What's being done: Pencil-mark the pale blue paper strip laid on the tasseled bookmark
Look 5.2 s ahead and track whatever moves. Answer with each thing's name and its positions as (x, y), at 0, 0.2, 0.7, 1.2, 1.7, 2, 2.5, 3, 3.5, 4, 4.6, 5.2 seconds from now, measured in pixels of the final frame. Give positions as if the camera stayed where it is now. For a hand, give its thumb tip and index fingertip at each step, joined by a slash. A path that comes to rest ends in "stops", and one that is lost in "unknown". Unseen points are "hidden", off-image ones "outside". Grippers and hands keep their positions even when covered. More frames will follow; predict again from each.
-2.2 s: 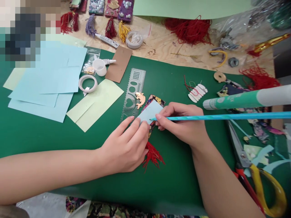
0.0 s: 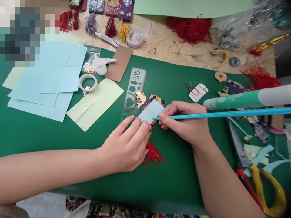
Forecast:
right hand: (154, 115)/(169, 121) (155, 114)/(169, 120) (153, 118)/(164, 124) (154, 115)/(162, 121) (152, 116)/(162, 122) (152, 115)/(163, 122) (153, 115)/(165, 122) (152, 115)/(167, 122) (154, 114)/(167, 121) (155, 114)/(167, 121) (153, 116)/(163, 123) (154, 116)/(164, 123)

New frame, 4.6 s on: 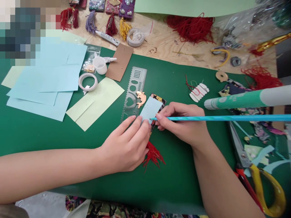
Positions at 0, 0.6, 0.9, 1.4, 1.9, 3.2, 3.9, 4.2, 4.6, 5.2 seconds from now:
blue pencil: (221, 118) (220, 118) (220, 117) (221, 118) (220, 119) (221, 116) (221, 118) (219, 117) (242, 113) (261, 130)
right hand: (153, 115)/(164, 123) (154, 115)/(164, 123) (153, 116)/(167, 122) (152, 116)/(165, 123) (152, 116)/(165, 123) (155, 115)/(167, 122) (154, 117)/(164, 124) (153, 117)/(165, 124) (169, 99)/(177, 107) (180, 91)/(175, 99)

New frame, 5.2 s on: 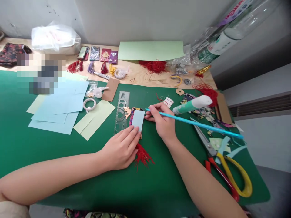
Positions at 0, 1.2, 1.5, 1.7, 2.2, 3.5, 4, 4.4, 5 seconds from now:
blue pencil: (193, 123) (164, 137) (163, 136) (163, 135) (161, 134) (194, 130) (186, 135) (181, 137) (183, 135)
pale blue paper strip: (138, 121) (137, 122) (137, 123) (137, 123) (137, 121) (148, 98) stops
floral bookmark with red tassel: (136, 123) (138, 125) (138, 125) (138, 126) (138, 126) (148, 101) stops
pale green slit paper piece: (94, 119) (94, 119) (94, 119) (94, 119) (95, 120) (135, 129) stops
left hand: (138, 149)/(140, 134) (137, 149)/(140, 132) (138, 148)/(140, 133) (126, 139)/(130, 129) (94, 136)/(96, 125) (141, 162)/(139, 137) (138, 162)/(139, 138) (137, 162)/(138, 138) (137, 164)/(139, 140)
right hand: (148, 105)/(150, 110) (141, 116)/(134, 115) (141, 115)/(134, 115) (141, 115)/(135, 115) (142, 112)/(137, 113) (162, 110)/(148, 109) (138, 134)/(146, 133) (137, 134)/(145, 137) (138, 133)/(146, 137)

